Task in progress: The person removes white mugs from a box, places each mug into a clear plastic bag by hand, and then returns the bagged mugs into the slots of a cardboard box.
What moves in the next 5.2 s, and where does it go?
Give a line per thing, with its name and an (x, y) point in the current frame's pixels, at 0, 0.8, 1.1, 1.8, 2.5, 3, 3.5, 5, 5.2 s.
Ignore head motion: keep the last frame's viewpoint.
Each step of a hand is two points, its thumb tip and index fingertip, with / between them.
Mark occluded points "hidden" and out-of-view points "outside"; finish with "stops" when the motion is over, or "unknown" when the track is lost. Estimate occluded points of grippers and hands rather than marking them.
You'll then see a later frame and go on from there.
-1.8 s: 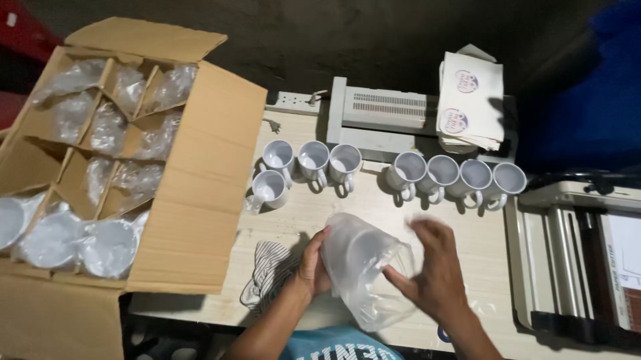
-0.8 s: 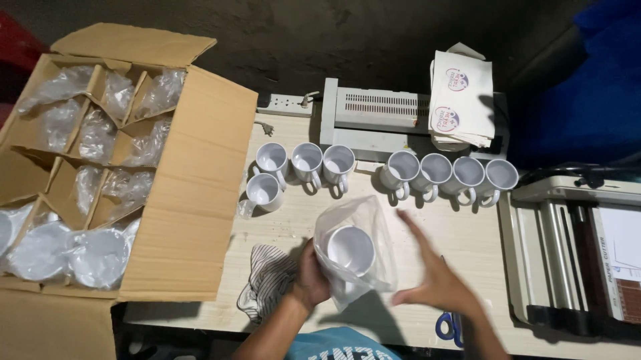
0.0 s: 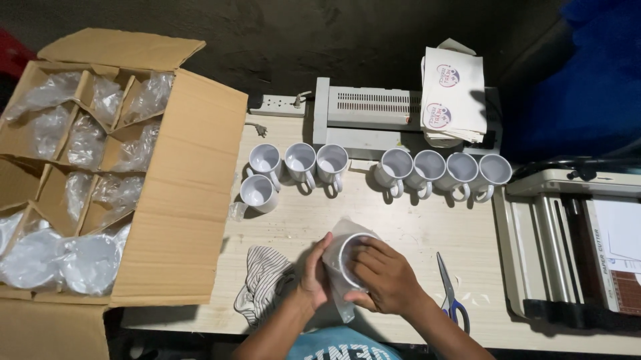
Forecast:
white mug: (353, 262) (331, 254) (274, 268) outside (16, 170) (19, 178) stops
clear plastic bag: (347, 264) (329, 252) (272, 266) outside (14, 171) (20, 180) stops
clear plastic bag: (77, 194) (77, 194) (77, 194) (77, 194) (77, 194) (77, 194) (83, 169) (357, 250) (360, 251)
left hand: (325, 235)/(346, 240) (304, 260)/(296, 222) (278, 315)/(228, 256) outside (11, 207)/outside (42, 211)/(22, 194) (87, 184)/(74, 175) (316, 228)/(322, 237) (329, 235)/(334, 240)
right hand: (340, 303)/(351, 268) (345, 287)/(359, 221) (306, 252)/(292, 211) outside (29, 194)/outside (171, 352)/(178, 329) unknown

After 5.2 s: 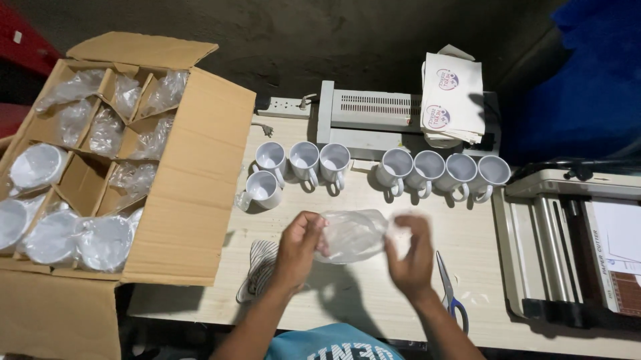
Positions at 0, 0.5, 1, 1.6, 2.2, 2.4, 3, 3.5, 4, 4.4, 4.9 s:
white mug: (263, 188) (263, 188) (263, 188) (265, 192) (373, 213) (355, 231) (376, 209) (375, 206) (371, 212) (387, 204) (376, 204)
clear plastic bag: (353, 236) (341, 246) (315, 245) (312, 257) (335, 236) (340, 245) (374, 211) (373, 213) (372, 214) (404, 218) (391, 211)
left hand: (324, 222)/(328, 227) (310, 243)/(315, 230) (285, 245)/(294, 219) (292, 264)/(293, 238) (314, 242)/(320, 214) (328, 242)/(338, 209) (356, 247)/(365, 230) (361, 266)/(365, 262) (395, 258)/(402, 245) (399, 273)/(398, 256) (385, 250)/(386, 239)
right hand: (384, 232)/(391, 220) (352, 266)/(363, 233) (332, 244)/(324, 228) (274, 211)/(272, 210) (371, 237)/(372, 225) (361, 260)/(354, 245) (374, 237)/(377, 218) (370, 239)/(372, 220) (372, 251)/(379, 233) (376, 246)/(386, 230) (377, 240)/(377, 228)

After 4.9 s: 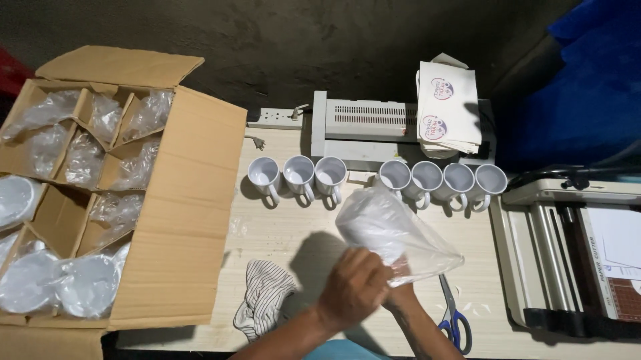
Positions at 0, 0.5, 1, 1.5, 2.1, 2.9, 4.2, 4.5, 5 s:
white mug: (375, 226) (367, 231) (374, 234) (364, 240) (355, 258) (362, 257) (344, 277) (342, 271) (355, 282)
clear plastic bag: (391, 236) (392, 237) (394, 241) (385, 246) (370, 271) (382, 268) (338, 266) (347, 262) (349, 280)
left hand: (388, 283)/(389, 272) (395, 287)/(396, 278) (378, 308)/(377, 292) (363, 296)/(364, 295) (336, 229)/(347, 229) (325, 255)/(331, 252) (326, 249)/(356, 255) (331, 248)/(362, 256) (330, 257)/(359, 266)
right hand: (377, 263)/(376, 250) (369, 277)/(366, 266) (367, 261)/(376, 246) (366, 264)/(360, 260) (361, 297)/(357, 280) (364, 285)/(363, 280) (368, 274)/(368, 260) (369, 292)/(373, 217) (366, 289)/(363, 272)

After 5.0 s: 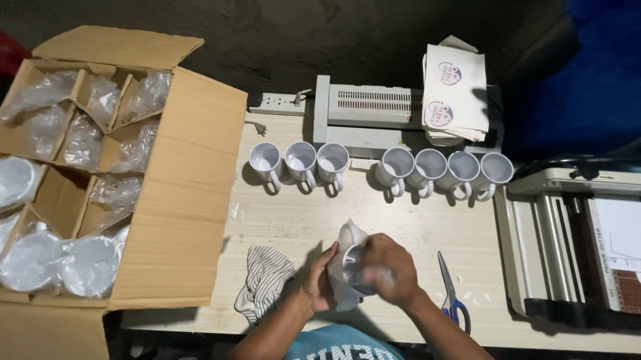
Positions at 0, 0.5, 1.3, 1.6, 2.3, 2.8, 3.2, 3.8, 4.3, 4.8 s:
white mug: (357, 268) (328, 277) (153, 301) (29, 183) outside (46, 185) (63, 206) stops
clear plastic bag: (351, 266) (323, 273) (158, 310) (29, 192) outside (44, 188) (62, 209) stops
clear plastic bag: (116, 196) (116, 196) (116, 196) hidden hidden hidden (135, 196) (143, 277) (347, 302) (358, 275)
left hand: (331, 244)/(361, 254) (295, 257)/(324, 251) outside/(43, 335) (12, 246)/outside (16, 213)/outside (28, 217)/(3, 188) (36, 220)/(20, 196) (140, 290)/(121, 266) (302, 290)/(299, 279) (340, 269)/(333, 262)
right hand: (367, 276)/(364, 259) (336, 327)/(346, 298) (184, 254)/(180, 231) (22, 169)/(49, 120) outside (43, 206)/(51, 159) (149, 209)/(148, 203) (172, 288)/(167, 273) (383, 304)/(387, 311) (371, 305)/(385, 246)

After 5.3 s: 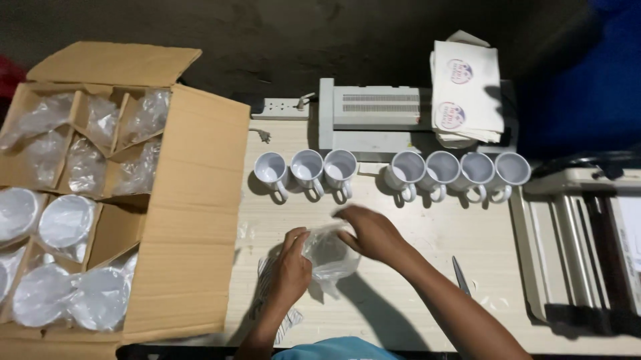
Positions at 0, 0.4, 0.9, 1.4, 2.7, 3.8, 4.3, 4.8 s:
white mug: (270, 170) (265, 173) (342, 158) (368, 258) (345, 265) (333, 259) (356, 273) (353, 268)
clear plastic bag: (330, 255) (337, 266) (346, 244) (341, 249) (353, 269) (339, 256) (353, 275) (346, 270)
left hand: (304, 259)/(307, 236) (313, 266)/(309, 241) (314, 255)/(317, 229) (356, 268)/(369, 240) (327, 236)/(352, 235) (310, 240)/(339, 240) (343, 251)/(370, 255) (327, 243)/(352, 246)
right hand: (335, 235)/(335, 218) (264, 188)/(266, 185) (342, 175)/(341, 168) (373, 294)/(367, 283) (359, 290)/(364, 270) (415, 267)/(421, 227) (369, 249)/(376, 246) (339, 305)/(354, 283)

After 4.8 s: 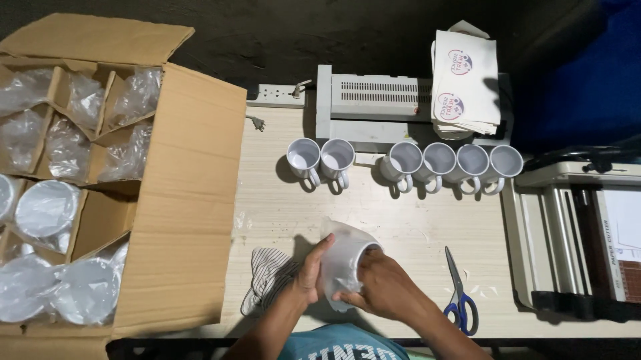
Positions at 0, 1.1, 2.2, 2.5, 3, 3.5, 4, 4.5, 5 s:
white mug: (353, 262) (351, 260) (156, 301) (101, 208) (87, 209) (109, 207) (115, 207) stops
clear plastic bag: (347, 264) (348, 264) (142, 310) (103, 200) (80, 213) (103, 212) (114, 211) stops
clear plastic bag: (128, 154) (128, 154) (128, 154) (128, 154) (128, 154) (128, 154) (152, 143) (119, 172) (334, 275)
left hand: (327, 235)/(351, 239) (328, 245)/(340, 236) (102, 267)/(156, 238) (38, 217)/(62, 192) (63, 230)/(38, 203) (91, 235)/(77, 224) (89, 234)/(71, 216) (66, 256)/(20, 229) (296, 261)/(296, 269)
right hand: (338, 299)/(353, 277) (381, 284)/(363, 268) (180, 356)/(146, 295) (110, 251)/(82, 196) (96, 234)/(34, 193) (114, 226)/(64, 205) (165, 147)/(167, 137) (151, 169)/(156, 165) (389, 234)/(374, 247)

